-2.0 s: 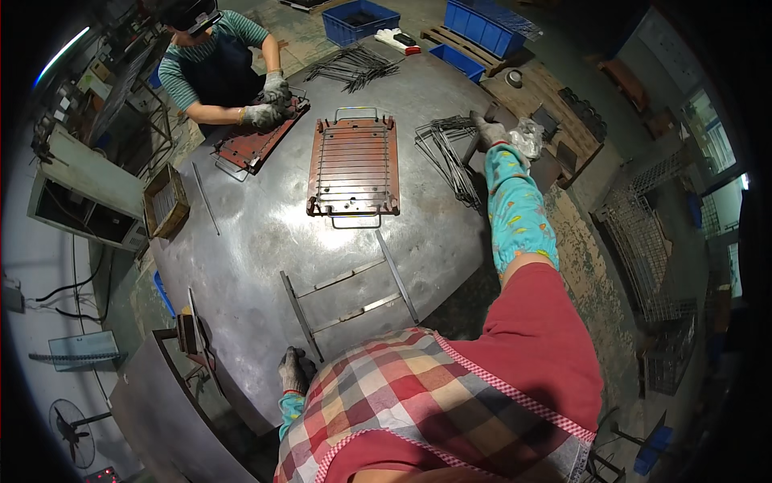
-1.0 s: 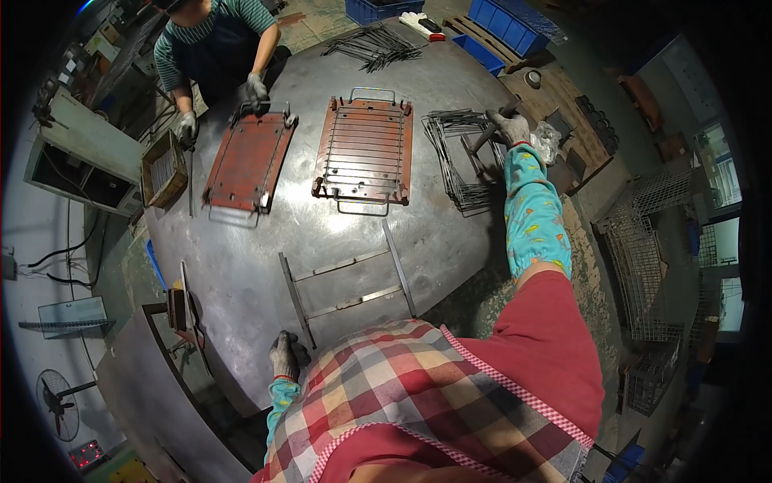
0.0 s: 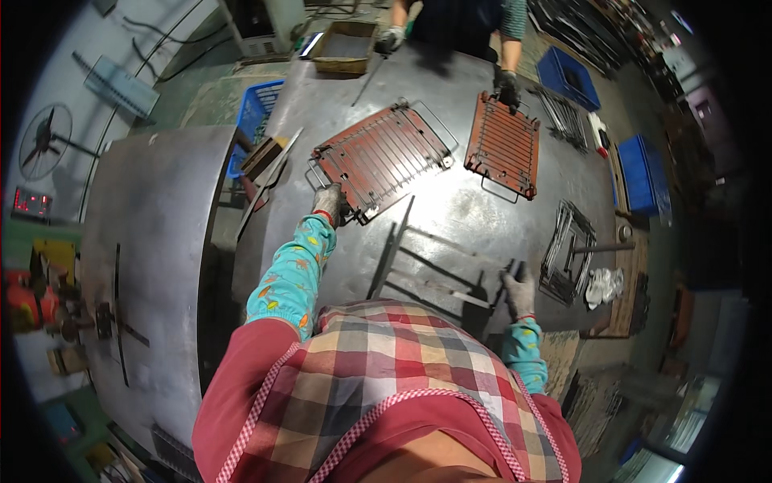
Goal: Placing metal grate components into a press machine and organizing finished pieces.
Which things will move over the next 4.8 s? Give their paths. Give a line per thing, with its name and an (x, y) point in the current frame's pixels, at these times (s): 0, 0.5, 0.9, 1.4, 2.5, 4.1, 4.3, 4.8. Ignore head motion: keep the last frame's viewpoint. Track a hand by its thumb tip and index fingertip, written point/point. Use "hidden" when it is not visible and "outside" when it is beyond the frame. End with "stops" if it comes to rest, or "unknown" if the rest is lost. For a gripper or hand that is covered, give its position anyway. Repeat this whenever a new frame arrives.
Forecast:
red-brown welding jig with handles: (381, 159) (359, 229) (362, 240) (362, 240) (356, 242) (145, 331) (136, 324) (141, 303)
ladder-shaped metal frame: (440, 266) (366, 233) (360, 237) (359, 240) (356, 243) (153, 316) (146, 308) (147, 290)
wire grate: (381, 159) (357, 230) (360, 240) (360, 241) (356, 245) (138, 339) (130, 332) (134, 311)
left hand: (336, 184)/(340, 193) (301, 229)/(301, 246) (310, 252)/(300, 255) (309, 249)/(297, 251) (300, 264)/(285, 269) (146, 362)/(153, 369) (138, 355)/(144, 361) (136, 340)/(142, 343)
right hand: (502, 271)/(509, 262) (428, 210)/(434, 205) (408, 213)/(421, 203) (411, 213)/(428, 207) (409, 220)/(423, 213) (145, 273)/(147, 242) (138, 264)/(142, 235) (137, 246)/(144, 222)

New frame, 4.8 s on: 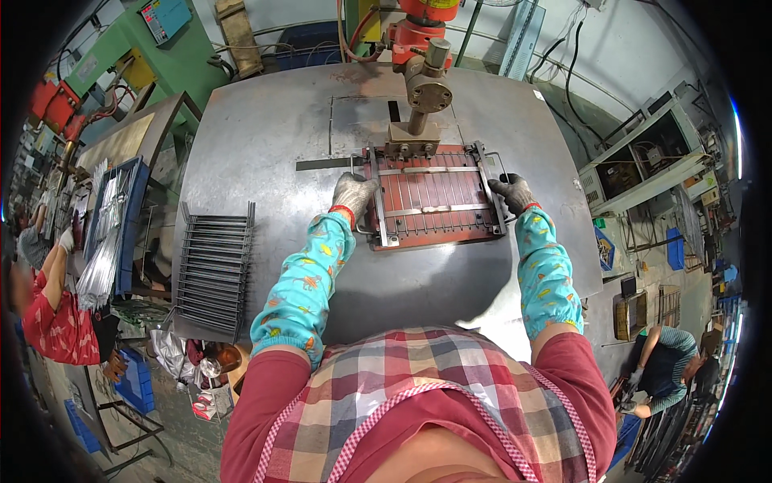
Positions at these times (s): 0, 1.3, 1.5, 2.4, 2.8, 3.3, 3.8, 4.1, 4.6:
red-brown welding jig with handles: (433, 196) (387, 200) (385, 200) (388, 176) (401, 202) (417, 197) (430, 197) (413, 199) (387, 200)
ladder-shaped metal frame: (433, 191) (392, 192) (390, 192) (391, 171) (403, 196) (417, 188) (430, 186) (413, 188) (389, 189)
wire grate: (433, 196) (387, 200) (385, 200) (388, 176) (401, 202) (417, 197) (430, 197) (413, 197) (387, 197)
left hand: (375, 182)/(362, 185) (323, 191)/(316, 194) (320, 191)/(315, 195) (326, 171)/(297, 161) (344, 204)/(310, 190) (363, 193)/(331, 184) (378, 195)/(351, 185) (352, 198)/(330, 186) (323, 198)/(311, 194)
right hand: (490, 182)/(502, 178) (447, 186)/(466, 183) (446, 186)/(465, 182) (460, 176)/(474, 163) (468, 199)/(475, 206) (479, 184)/(495, 181) (489, 184)/(499, 186) (471, 186)/(485, 187) (449, 187)/(468, 184)

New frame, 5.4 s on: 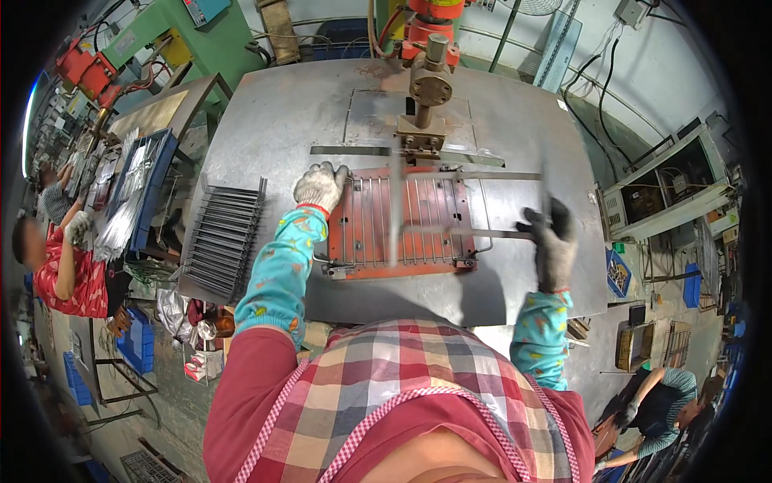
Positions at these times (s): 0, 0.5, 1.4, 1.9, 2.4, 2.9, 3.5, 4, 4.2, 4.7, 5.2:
red-brown welding jig with handles: (398, 222) (398, 222) (406, 227) (410, 222) (403, 219) (410, 216) (410, 215) (402, 231) (408, 233) (384, 235) (457, 357)
ladder-shaped metal frame: (468, 205) (549, 239) (556, 239) stops
wire grate: (398, 220) (397, 219) (403, 219) (298, 232) (229, 228) (235, 224) (229, 232) (229, 232) (229, 232) (229, 232) hidden
left hand: (342, 174)/(328, 171) (338, 168)/(326, 169) (352, 145)/(345, 148) (262, 241)/(262, 230) (198, 261)/(201, 257) (208, 261)/(203, 276) (229, 237)/(220, 241) (343, 221)/(321, 204) (342, 217)/(326, 202) (304, 224)/(307, 224) (401, 302)/(401, 293)
right hand: (538, 220)/(546, 200) (581, 272)/(599, 269) (461, 161)/(469, 160) (468, 170)/(475, 163) (464, 183)/(469, 162) (463, 177)/(471, 163) (464, 178)/(474, 163) (491, 220)/(504, 200) (493, 226)/(504, 210) (464, 233)/(466, 229) (503, 392)/(503, 391)

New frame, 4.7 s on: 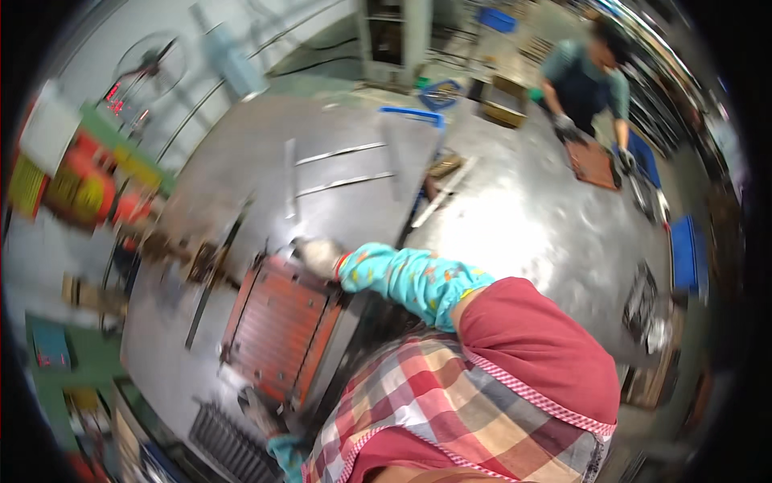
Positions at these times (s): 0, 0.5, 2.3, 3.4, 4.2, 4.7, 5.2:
red-brown welding jig with handles: (280, 328) (410, 306) (523, 290) (534, 291) (540, 282) (590, 238) (593, 166)
red-brown welding jig with handles: (592, 163) (592, 163) (592, 163) (592, 163) (592, 163) (592, 163) (520, 214)
left hand: (247, 389)/(251, 385) (340, 344)/(336, 338) (491, 263)/(481, 268) (518, 276)/(498, 273) (493, 311)/(479, 304) (518, 211)/(505, 217) (504, 221)/(499, 235)
right hand: (305, 255)/(305, 250) (483, 270)/(484, 267) (649, 321)/(645, 315) (594, 318)/(597, 321) (483, 296)/(487, 296) (579, 277)/(586, 269) (524, 264)/(521, 259)

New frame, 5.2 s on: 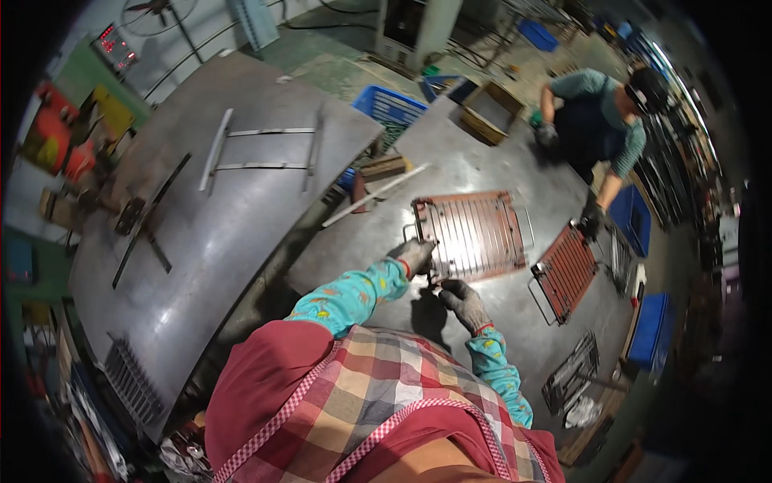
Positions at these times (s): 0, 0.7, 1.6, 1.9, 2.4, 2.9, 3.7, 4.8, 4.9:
red-brown welding jig with handles: (469, 235) (379, 290) (399, 296) (400, 299) (407, 306) (370, 301) (90, 304) (92, 288) (92, 288)
ladder-shaped metal frame: (263, 150) (277, 189) (397, 285) (399, 288) (398, 290) (378, 286) (163, 247) stops
left hand: (436, 241)/(430, 254) (339, 272)/(336, 275) (346, 277)/(323, 260) (346, 276)/(325, 258) (348, 268)/(328, 260) (317, 282)/(310, 280) (146, 285)/(152, 291) stops
right hand: (443, 295)/(443, 287) (334, 195)/(342, 188) (439, 297)/(452, 296) (437, 306)/(455, 301) (440, 308)/(459, 298) (459, 282)/(466, 284) (193, 196)/(211, 184) stops

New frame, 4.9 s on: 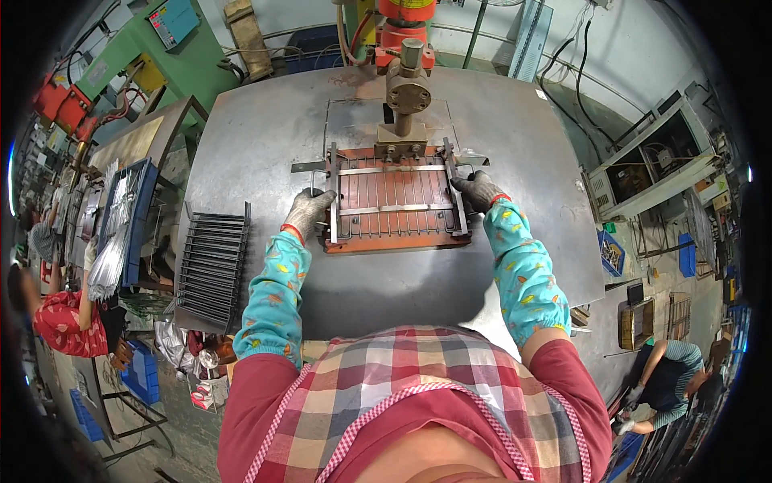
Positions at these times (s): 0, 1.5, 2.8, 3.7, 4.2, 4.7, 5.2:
red-brown welding jig with handles: (394, 198) (380, 203) (408, 202) (413, 199) (425, 200) (384, 204) (384, 199)
ladder-shaped metal frame: (393, 191) (379, 194) (411, 196) (413, 195) (423, 195) (383, 197) (382, 193)
left hand: (336, 194)/(331, 201) (311, 192)/(305, 198) (337, 162)/(320, 152) (356, 191)/(330, 188) (369, 194)/(345, 187) (316, 194)/(305, 193) (312, 188)/(309, 192)
right hand: (455, 182)/(471, 186) (437, 185)/(460, 180) (471, 218)/(477, 215) (465, 175)/(477, 177) (475, 173)/(491, 178) (433, 180)/(461, 174) (434, 180)/(465, 155)

